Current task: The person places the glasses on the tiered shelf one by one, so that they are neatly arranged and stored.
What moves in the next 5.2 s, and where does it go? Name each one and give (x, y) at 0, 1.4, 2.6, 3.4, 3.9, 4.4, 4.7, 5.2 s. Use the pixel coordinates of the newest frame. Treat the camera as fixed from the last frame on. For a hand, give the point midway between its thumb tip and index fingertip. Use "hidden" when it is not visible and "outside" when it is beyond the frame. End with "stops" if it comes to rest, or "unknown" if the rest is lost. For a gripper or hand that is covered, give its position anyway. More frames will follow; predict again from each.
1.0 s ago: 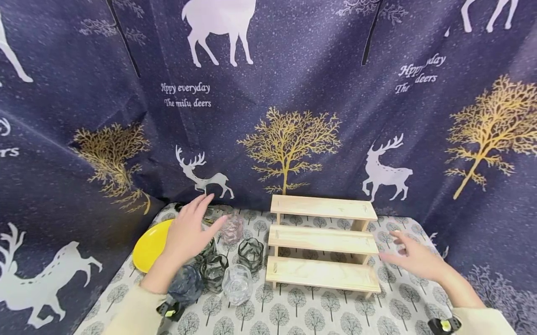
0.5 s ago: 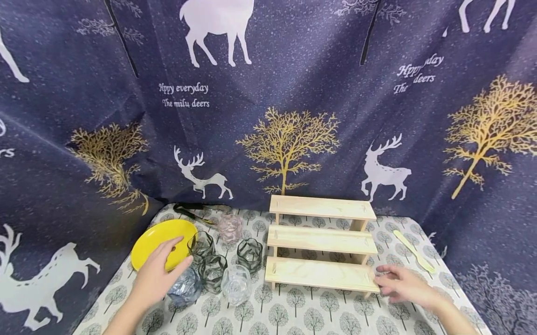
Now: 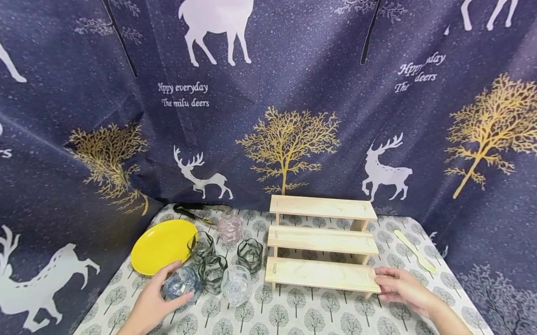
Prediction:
blue faceted glass: (182, 285) (180, 287) (222, 233) (307, 197) (344, 196) (352, 196) stops
left hand: (185, 277) (181, 286) (223, 233) (309, 196) (348, 194) (355, 193) (353, 192) (334, 190)

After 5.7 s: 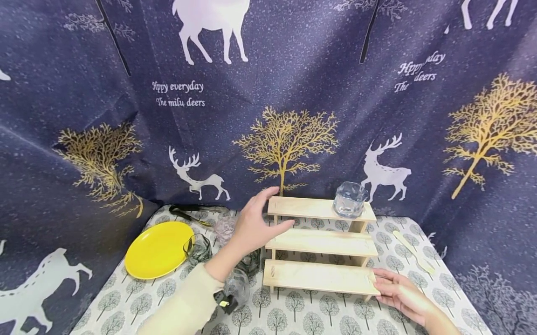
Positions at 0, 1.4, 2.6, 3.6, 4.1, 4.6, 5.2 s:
smoky gray faceted glass: (198, 249) (197, 249) (196, 243) (215, 219) (240, 207) (267, 197) (296, 195)
left hand: (285, 204) (196, 242) (196, 239) (216, 212) (241, 199) (269, 189) (298, 187)

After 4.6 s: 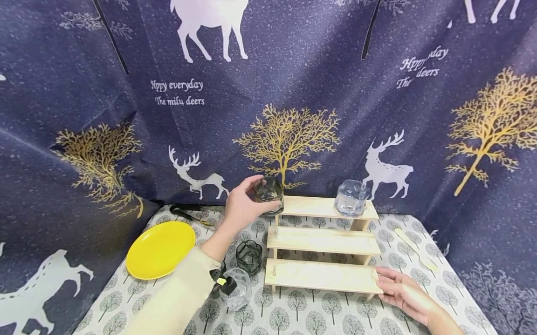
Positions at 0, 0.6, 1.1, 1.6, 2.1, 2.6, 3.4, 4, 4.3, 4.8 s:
smoky gray faceted glass: (268, 196) (297, 193) stops
left hand: (270, 188) (299, 186) (302, 186) (299, 183) (267, 183) (231, 197) (226, 225) stops

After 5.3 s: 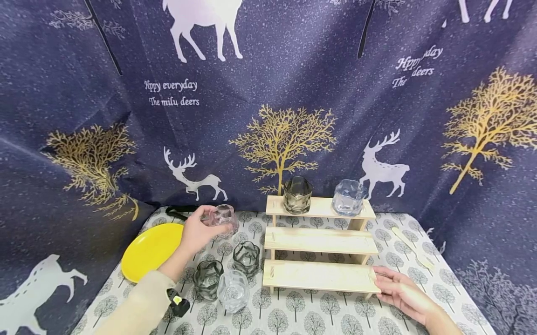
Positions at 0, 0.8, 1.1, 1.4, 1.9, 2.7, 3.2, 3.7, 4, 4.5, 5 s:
pink faceted glass: (222, 221) (242, 222) (262, 225) (283, 229) (319, 234) (348, 233) stops
left hand: (222, 219) (243, 220) (263, 222) (284, 226) (322, 232) (352, 233) (351, 230) (336, 229) (315, 232) (255, 244) (216, 261)

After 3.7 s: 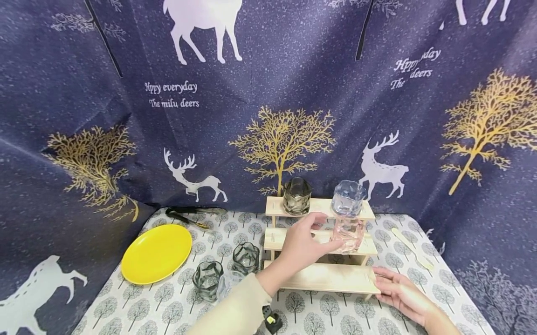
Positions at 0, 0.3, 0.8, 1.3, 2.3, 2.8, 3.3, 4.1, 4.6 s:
smoky gray faceted glass: (208, 280) (208, 280) (208, 280) (208, 280) (206, 279) (204, 273) (209, 256) (257, 236) (285, 233)
left hand: (335, 230) (315, 233) (254, 244) (215, 262) (208, 279) (205, 271) (209, 254) (258, 236) (285, 233)

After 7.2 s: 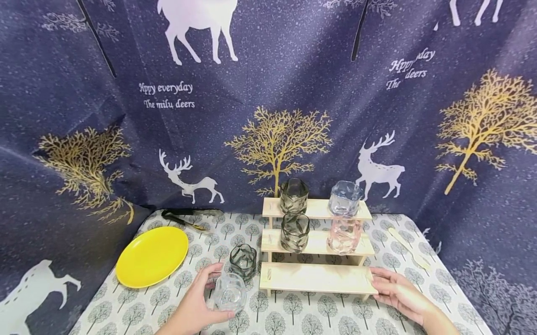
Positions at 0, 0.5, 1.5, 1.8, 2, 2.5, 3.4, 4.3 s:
clear faceted glass: (229, 294) (229, 293) (238, 296) (251, 294) (265, 294) (304, 285) (348, 273) (349, 273)
left hand: (228, 288) (227, 294) (238, 298) (251, 297) (265, 296) (304, 288) (349, 275) (349, 274)

